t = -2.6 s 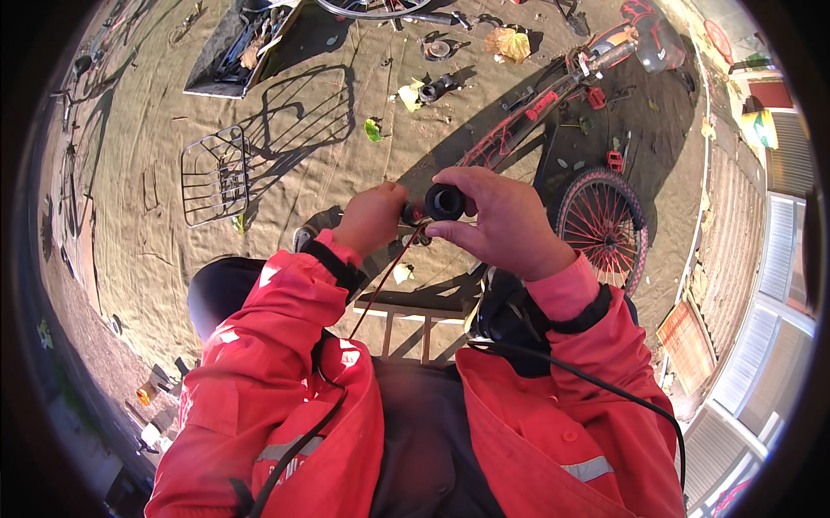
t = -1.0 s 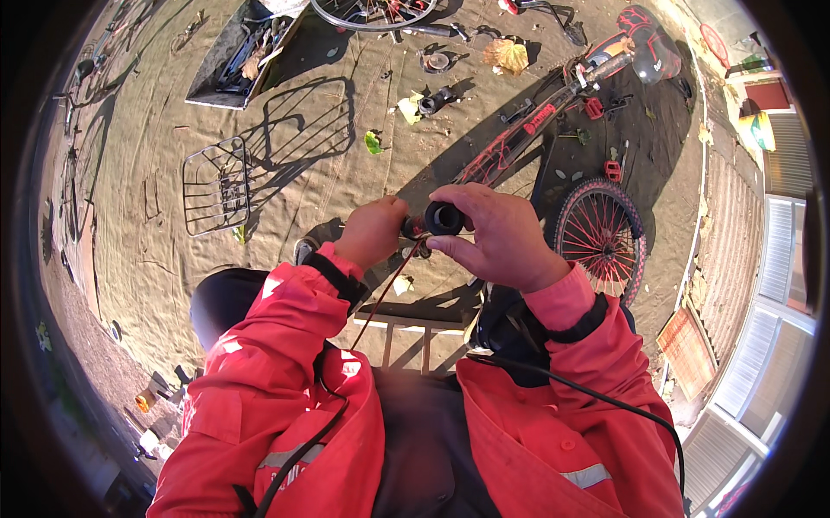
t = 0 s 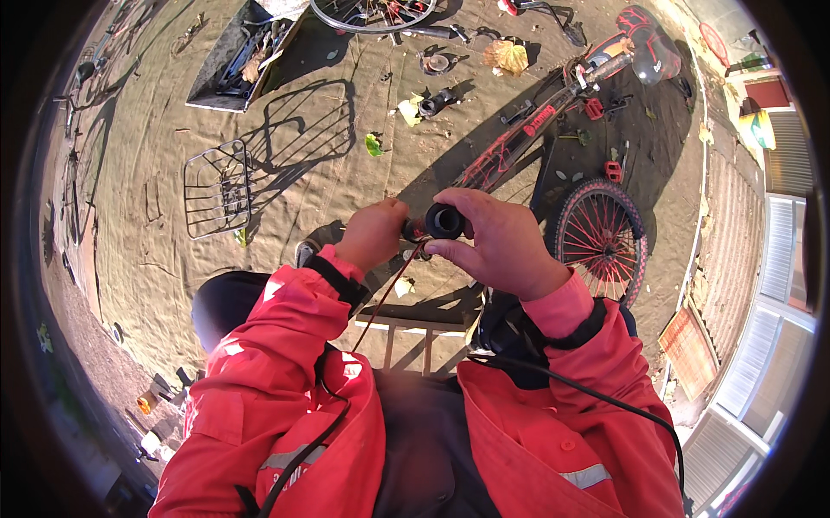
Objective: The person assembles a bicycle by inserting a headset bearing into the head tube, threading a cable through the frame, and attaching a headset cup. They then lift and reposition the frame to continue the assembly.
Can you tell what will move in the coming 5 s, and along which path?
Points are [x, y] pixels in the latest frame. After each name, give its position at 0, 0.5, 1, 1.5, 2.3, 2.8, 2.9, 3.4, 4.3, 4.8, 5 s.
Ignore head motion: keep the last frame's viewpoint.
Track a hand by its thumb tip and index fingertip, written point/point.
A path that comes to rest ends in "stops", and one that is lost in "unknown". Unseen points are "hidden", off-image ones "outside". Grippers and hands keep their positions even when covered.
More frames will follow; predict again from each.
black and red bicycle frame: [529, 129] [529, 130] [529, 129] [529, 130] [526, 132] [511, 131] [508, 130] [494, 131] [439, 152] [427, 161] [426, 163]
left hand: [396, 229]/[399, 220] [397, 230]/[400, 220] [396, 230]/[399, 220] [395, 231]/[398, 220] [401, 234]/[401, 215] [397, 232]/[399, 214] [393, 229]/[396, 212] [371, 231]/[385, 212] [364, 229]/[367, 225] [357, 237]/[360, 236] [358, 232]/[361, 233]
right hand: [432, 251]/[441, 201] [437, 252]/[434, 200] [434, 250]/[436, 205] [430, 246]/[437, 202] [426, 248]/[438, 191] [452, 228]/[461, 189] [457, 231]/[465, 193] [630, 175]/[628, 164] [550, 154]/[554, 138] [541, 146]/[546, 138] [544, 147]/[547, 139]

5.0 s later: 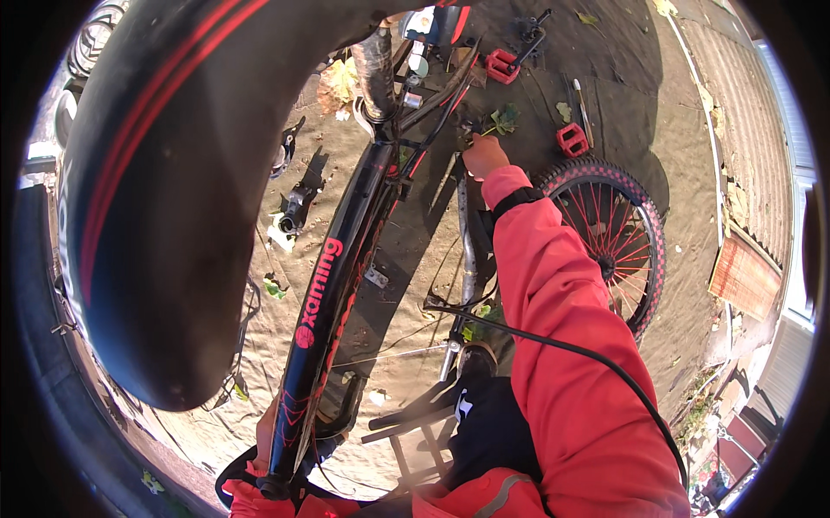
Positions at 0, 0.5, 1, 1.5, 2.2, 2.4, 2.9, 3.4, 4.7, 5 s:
black and red bicycle frame: [327, 281] [337, 271] [346, 240] [353, 241] [358, 245] [358, 243] [359, 246] [358, 247] [368, 235] [362, 244]
black metal basket bracket: [468, 131] [516, 136] [586, 206] [419, 483] [292, 483] [290, 493] [286, 487] [281, 485] [282, 468] [284, 468]
left hand: [290, 404]/[299, 395] [286, 393]/[296, 382] [306, 396]/[301, 375] [316, 385]/[314, 373] [315, 385]/[314, 377] [315, 384]/[314, 375] [316, 384]/[314, 376] [322, 385]/[315, 375] [324, 375]/[321, 366] [322, 382]/[316, 374]
right hand: [468, 152]/[470, 134] [525, 150]/[524, 146] [601, 232]/[596, 220] [456, 505]/[420, 484] [347, 514]/[323, 510] outside [327, 513]/[304, 510] [302, 507]/[276, 501] [288, 497]/[274, 492] [286, 500]/[275, 491]

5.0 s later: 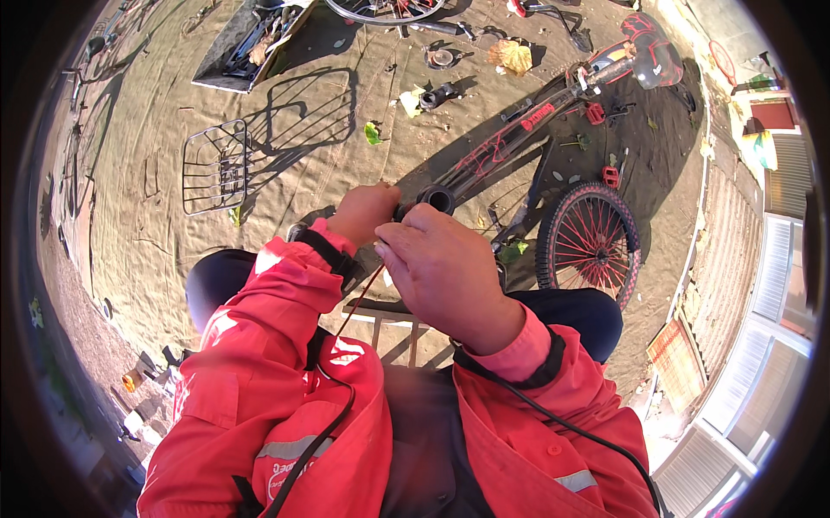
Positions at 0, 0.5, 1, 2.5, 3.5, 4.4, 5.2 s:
black metal basket bracket: [432, 202] [418, 228] [418, 227] [409, 224] [417, 231] [414, 227] [407, 221]
left hand: [393, 213]/[388, 205] [385, 218]/[390, 206] [398, 223]/[393, 204] [390, 218]/[391, 207] [386, 215]/[396, 198] [384, 258]/[393, 237] [368, 233]/[380, 219]
right hand: [382, 253]/[382, 234] [458, 228]/[446, 177] [445, 223]/[429, 184] [442, 229]/[430, 189] [449, 217]/[427, 183] [442, 210]/[423, 179] [440, 212]/[424, 182]

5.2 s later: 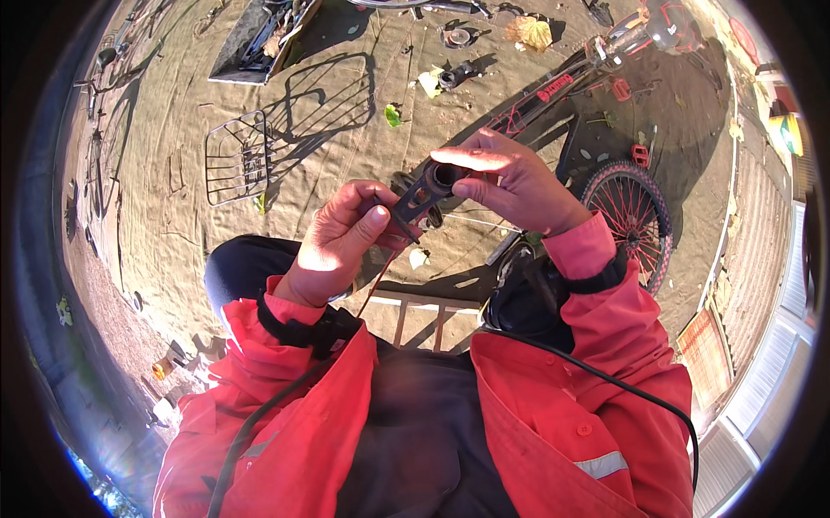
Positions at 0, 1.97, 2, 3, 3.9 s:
left hand: [379, 212]/[392, 198] [405, 171]/[425, 185] [405, 172]/[425, 186] [427, 211]/[421, 177] [423, 207]/[421, 169]

